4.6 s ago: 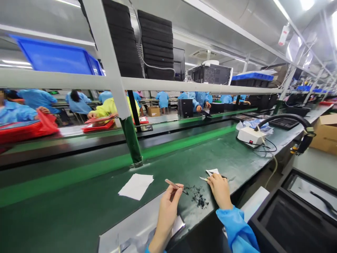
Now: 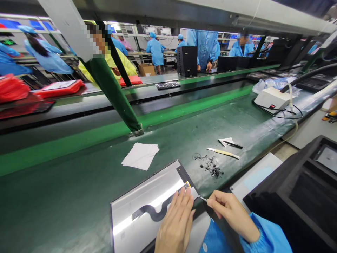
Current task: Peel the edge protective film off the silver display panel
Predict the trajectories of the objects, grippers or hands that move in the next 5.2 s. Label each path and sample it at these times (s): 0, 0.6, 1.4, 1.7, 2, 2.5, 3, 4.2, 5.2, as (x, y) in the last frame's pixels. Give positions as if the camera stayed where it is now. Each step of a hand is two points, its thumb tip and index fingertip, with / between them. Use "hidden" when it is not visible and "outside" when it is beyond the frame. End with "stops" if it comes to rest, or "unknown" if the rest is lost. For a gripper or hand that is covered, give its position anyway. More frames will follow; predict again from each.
silver metal tweezers: (207, 201) (207, 202) (208, 203) (208, 203) (208, 204) (207, 203) (207, 208) (217, 197) (223, 200)
left hand: (188, 210)/(195, 195) (188, 210)/(195, 197) (188, 211)/(194, 197) (187, 210)/(194, 197) (188, 210)/(195, 197) (188, 211)/(194, 197) (188, 211)/(195, 196) (191, 196)/(197, 196) (196, 184)/(200, 192)
right hand: (206, 198)/(213, 212) (206, 201)/(211, 210) (209, 204)/(210, 212) (208, 203)/(210, 211) (209, 204)/(212, 215) (207, 201)/(213, 214) (205, 207)/(211, 220) (218, 201)/(214, 199) (226, 204)/(222, 206)

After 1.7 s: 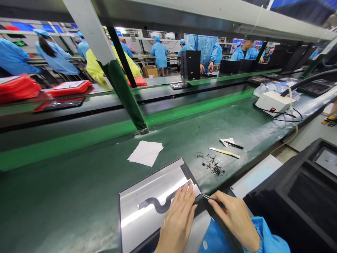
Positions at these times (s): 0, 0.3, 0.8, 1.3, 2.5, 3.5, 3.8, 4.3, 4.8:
silver metal tweezers: (210, 198) (210, 199) (209, 198) (209, 203) (218, 193) (224, 196) (218, 213) (210, 213) (212, 215)
left hand: (190, 204)/(197, 192) (190, 204)/(197, 192) (191, 204)/(196, 192) (191, 204)/(198, 191) (193, 191)/(199, 191) (199, 179)/(202, 187) (200, 177)/(201, 165) (193, 205)/(197, 184) (192, 204)/(197, 184)
right hand: (209, 198)/(211, 206) (211, 199)/(213, 209) (208, 197)/(214, 209) (207, 202)/(213, 214) (219, 196)/(215, 195) (226, 199)/(223, 201) (220, 205)/(209, 202) (212, 201)/(204, 201) (212, 201)/(202, 201)

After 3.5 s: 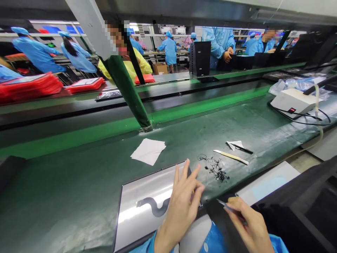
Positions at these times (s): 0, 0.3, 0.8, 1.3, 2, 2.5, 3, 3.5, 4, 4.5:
silver metal tweezers: (226, 206) (218, 225) (210, 223) (211, 225) (213, 226) (212, 228) (218, 221) (209, 213) stops
left hand: (200, 185)/(203, 194) (201, 183)/(203, 170) (192, 212)/(197, 190) (191, 210)/(197, 190) (192, 211)/(198, 191) (191, 211)/(198, 191) (192, 211)/(198, 191) stops
right hand: (229, 210)/(225, 212) (221, 217)/(209, 211) (213, 210)/(204, 208) (212, 210)/(202, 208) (215, 214)/(202, 208) (214, 215)/(203, 208) (214, 218)/(208, 208) (216, 220)/(208, 214) (215, 222)/(209, 219) (211, 215)/(210, 226)

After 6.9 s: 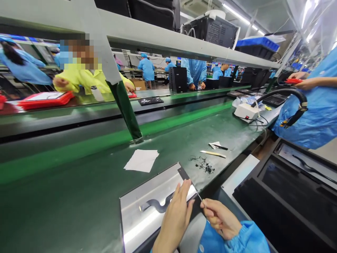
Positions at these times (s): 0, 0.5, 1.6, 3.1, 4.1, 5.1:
left hand: (188, 200)/(190, 182) (189, 200)/(190, 182) (188, 202)/(190, 181) (189, 201)/(190, 181) (189, 201)/(196, 185) (188, 201)/(190, 181)

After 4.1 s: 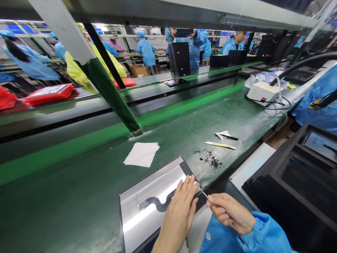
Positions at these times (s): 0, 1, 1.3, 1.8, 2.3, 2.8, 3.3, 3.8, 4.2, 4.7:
silver metal tweezers: (209, 198) (208, 197) (207, 197) (208, 197) (208, 200) (208, 198) (207, 196) (208, 194) (211, 193) (216, 189)
left hand: (192, 198)/(200, 182) (192, 198)/(193, 178) (192, 198)/(193, 178) (193, 198)/(193, 178) (192, 198)/(193, 178) (193, 199)/(193, 178) (177, 212)/(173, 188) stops
right hand: (206, 194)/(209, 206) (204, 195)/(213, 203) (205, 195)/(209, 205) (204, 196)/(212, 204) (207, 195)/(206, 205) (206, 198)/(210, 205) (208, 196)/(205, 204) (208, 193)/(206, 202) (212, 192)/(209, 200) (218, 188)/(214, 196)

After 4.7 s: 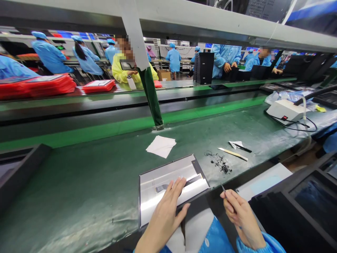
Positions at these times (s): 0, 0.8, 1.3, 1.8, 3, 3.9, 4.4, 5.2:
silver metal tweezers: (224, 190) (236, 183) (241, 180) (245, 179) (273, 170) (293, 159) (274, 170) (197, 204)
left hand: (184, 202)/(185, 180) (184, 202)/(185, 179) (184, 202)/(185, 179) (184, 202)/(185, 179) (181, 203)/(185, 179) (181, 202)/(184, 180) (181, 202)/(185, 181) (192, 187)/(194, 193)
right hand: (227, 189)/(220, 198) (238, 184)/(232, 191) (242, 181)/(236, 187) (246, 179)/(240, 185) (271, 168)/(264, 173) (288, 158)/(285, 163) (274, 166)/(266, 169) (199, 205)/(203, 217)

